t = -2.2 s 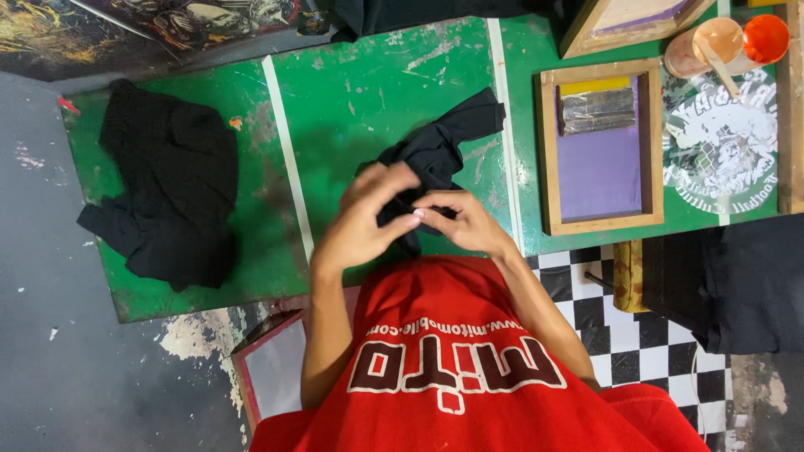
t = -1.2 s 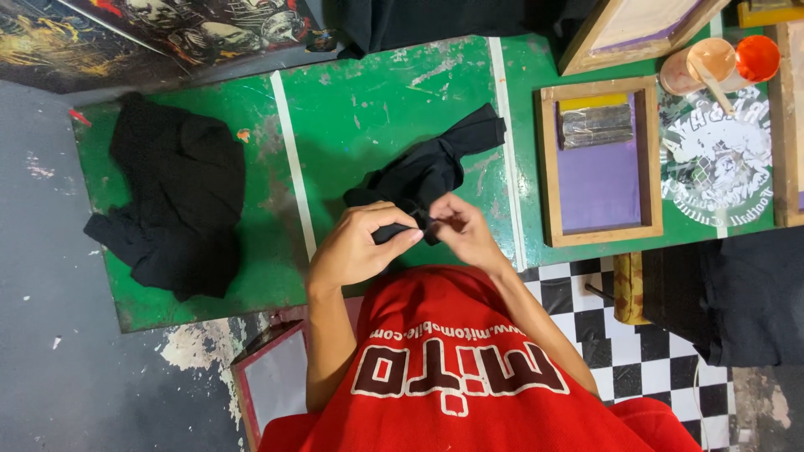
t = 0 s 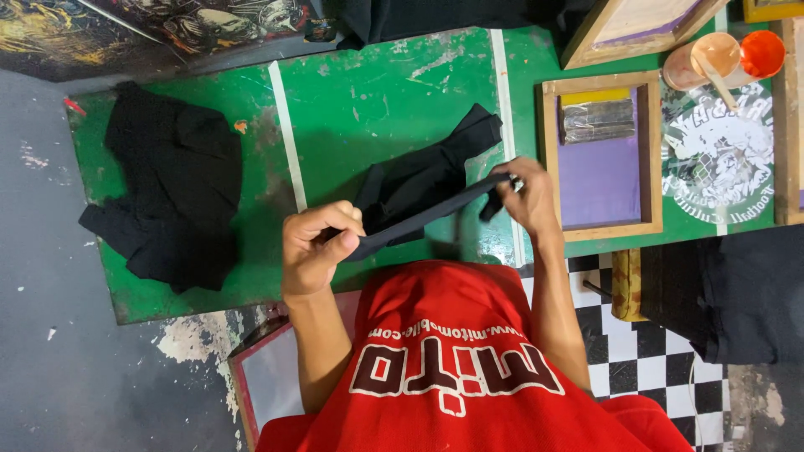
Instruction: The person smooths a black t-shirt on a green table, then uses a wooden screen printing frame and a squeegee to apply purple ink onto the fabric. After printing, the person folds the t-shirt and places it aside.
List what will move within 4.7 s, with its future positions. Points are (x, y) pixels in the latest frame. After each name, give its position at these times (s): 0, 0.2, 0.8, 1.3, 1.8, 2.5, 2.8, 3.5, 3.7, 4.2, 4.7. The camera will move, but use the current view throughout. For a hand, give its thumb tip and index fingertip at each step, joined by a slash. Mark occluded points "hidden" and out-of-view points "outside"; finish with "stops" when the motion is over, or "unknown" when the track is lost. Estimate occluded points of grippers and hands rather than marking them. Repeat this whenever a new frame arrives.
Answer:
black t-shirt: (422, 186) (418, 183) (424, 190) (431, 193) (425, 195) (420, 192) (425, 186) (428, 182) (425, 186) (427, 191) (451, 191)
left hand: (361, 236)/(365, 242) (398, 234)/(401, 236) (384, 215)/(387, 224) (377, 222)/(382, 218) (380, 239)/(369, 251) (398, 243)/(400, 243) (429, 223)/(412, 249) (430, 235)/(423, 189) (430, 238)/(431, 227) (427, 251)/(429, 235) (436, 254)/(436, 228)
right hand: (497, 181)/(489, 174) (501, 181)/(494, 142) (448, 227)/(444, 233) (450, 243)/(445, 249) (461, 248)/(458, 251) (462, 236)/(462, 239) (440, 207)/(456, 171) (444, 226)/(450, 216) (436, 239)/(438, 224) (438, 242)/(437, 247) (456, 244)/(457, 253)

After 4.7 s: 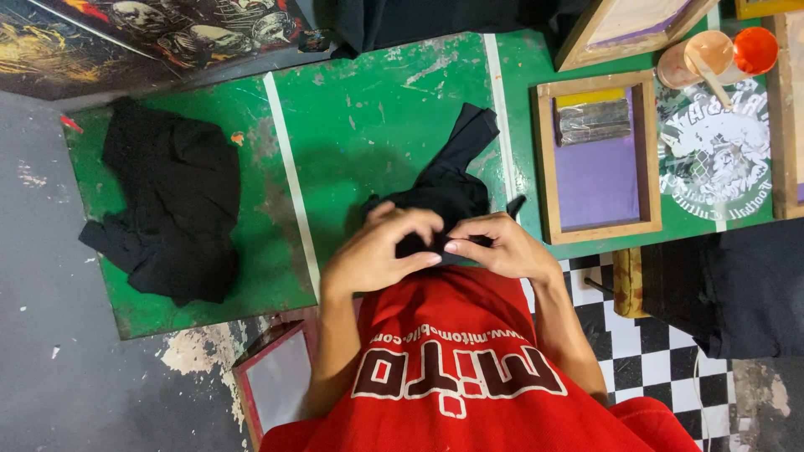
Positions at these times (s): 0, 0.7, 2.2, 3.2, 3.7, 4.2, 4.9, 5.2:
left hand: (432, 258)/(432, 232) (405, 237)/(408, 244) (385, 254)/(376, 260) (406, 252)/(401, 249) (406, 251)/(402, 248) (419, 259)/(406, 261) (414, 253)/(399, 262) (412, 248)/(405, 257)
right hand: (452, 247)/(454, 256) (462, 247)/(463, 252) (612, 158)/(613, 161) (499, 210)/(497, 187) (453, 237)/(447, 239) (444, 258)/(443, 257) (530, 224)/(526, 232) (557, 189)/(552, 187)

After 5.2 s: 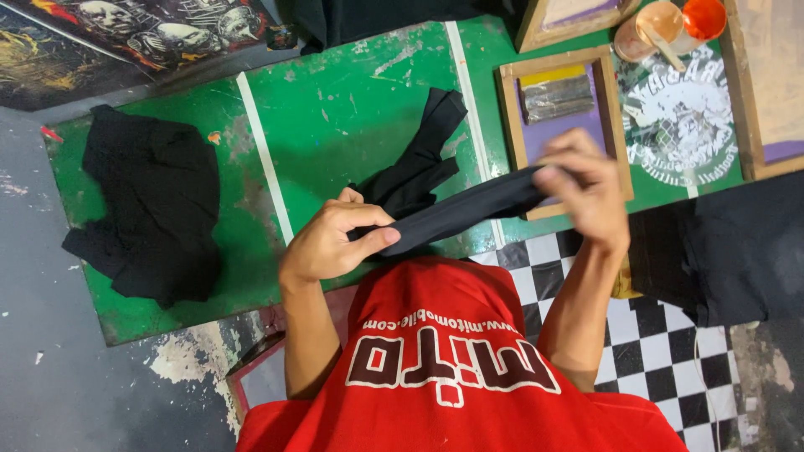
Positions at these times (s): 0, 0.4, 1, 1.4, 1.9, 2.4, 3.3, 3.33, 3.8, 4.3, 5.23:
black t-shirt: (421, 195) (418, 195) (413, 164) (408, 182) (412, 184) (413, 193) (407, 179) (408, 179) (409, 175) (430, 187) (434, 187)
left hand: (395, 236)/(388, 245) (395, 228)/(386, 240) (411, 235)/(403, 241) (382, 243)/(380, 247) (411, 242)/(416, 239) (399, 253)/(398, 250) (435, 231)/(424, 224) (435, 231)/(424, 224) (437, 236)/(427, 224) (442, 219)/(436, 224) (441, 205)/(437, 207)
right hand: (538, 170)/(533, 169) (447, 214)/(449, 224) (465, 225)/(461, 163) (481, 215)/(484, 218) (449, 251)/(438, 202) (456, 241)/(452, 244) (450, 229)/(442, 207) (451, 229)/(444, 210) (455, 228)/(451, 218) (499, 210)/(501, 218) (464, 186)/(458, 192)

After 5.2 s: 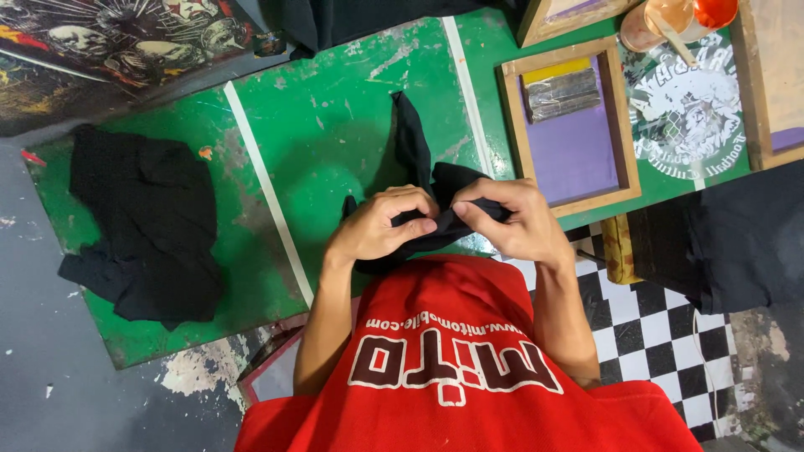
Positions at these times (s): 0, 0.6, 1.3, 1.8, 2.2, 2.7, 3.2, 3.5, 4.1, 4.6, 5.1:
black t-shirt: (430, 207) (437, 205) (413, 214) (424, 216) (405, 212) (418, 215) (416, 213) (417, 204) (426, 205) (417, 212) (417, 187)
left hand: (437, 223)/(433, 225) (431, 205)/(437, 207) (423, 216)/(424, 202) (400, 205)/(404, 204) (397, 200)/(407, 198) (407, 196)/(409, 194) (390, 187)/(407, 177) (399, 192)/(406, 183) (392, 191)/(400, 187) (370, 158)/(362, 129) (404, 197)/(389, 164)
right hand: (460, 207)/(454, 213) (476, 203)/(482, 194) (436, 213)/(432, 219) (466, 191)/(466, 201) (413, 205)/(408, 191) (435, 188)/(428, 196) (438, 209)/(428, 195) (419, 217)/(422, 184) (442, 180)/(438, 175) (431, 211)/(469, 217) (435, 199)/(429, 175)

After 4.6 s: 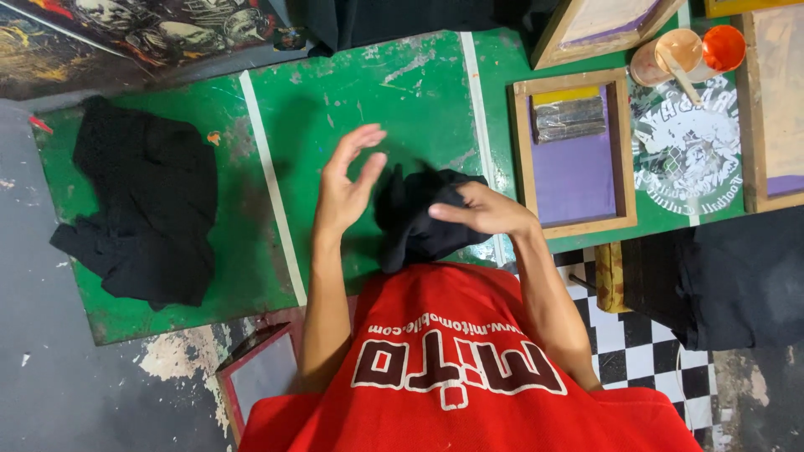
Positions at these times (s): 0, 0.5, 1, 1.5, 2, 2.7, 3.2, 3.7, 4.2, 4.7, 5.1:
black t-shirt: (425, 213) (424, 190) (429, 201) (427, 201) (430, 202) (431, 212) (434, 217) (424, 214) (437, 199) (437, 212) (434, 213)
left hand: (384, 155)/(379, 126) (411, 199)/(398, 166) (391, 202)/(384, 173) (353, 219)/(360, 210) (392, 225)/(398, 222) (408, 274)/(406, 230) (403, 270)/(392, 224) (376, 248)/(360, 210) (421, 250)/(426, 234) (425, 242)/(431, 226) (404, 236)/(405, 228)
right hand: (439, 214)/(475, 223) (441, 204)/(437, 181) (457, 189)/(458, 183) (492, 197)/(466, 209) (482, 229)/(470, 208) (435, 230)/(431, 221) (435, 229)/(451, 222) (456, 230)/(458, 207) (439, 232)/(472, 183) (426, 251)/(427, 223) (469, 208)/(466, 203)

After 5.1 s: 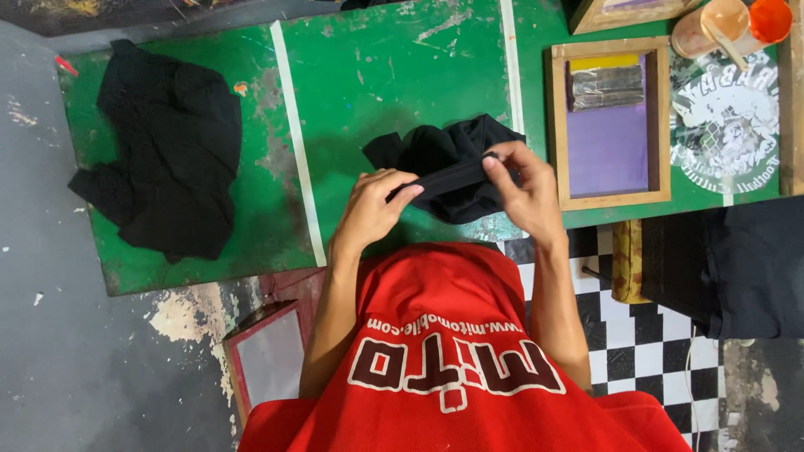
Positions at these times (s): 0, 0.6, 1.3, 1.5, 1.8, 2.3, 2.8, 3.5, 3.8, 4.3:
black t-shirt: (450, 167) (467, 149) (448, 225) (448, 238) (445, 249) (444, 268) (446, 241) (435, 226) (438, 186) (425, 138)
left hand: (418, 190)/(419, 182) (401, 152)/(402, 139) (416, 237)/(409, 226) (414, 254)/(405, 245) (415, 263)/(424, 243) (407, 266)/(406, 250) (355, 256)/(357, 243) (327, 256)/(321, 254) (333, 205)/(314, 201) (313, 81)/(314, 85)
right hand: (486, 162)/(483, 157) (502, 141)/(525, 110) (463, 220)/(465, 213) (478, 238)/(481, 228) (456, 269)/(453, 237) (473, 261)/(472, 266) (530, 229)/(530, 224) (554, 206)/(559, 207) (562, 121)/(571, 121) (529, 2)/(534, 6)

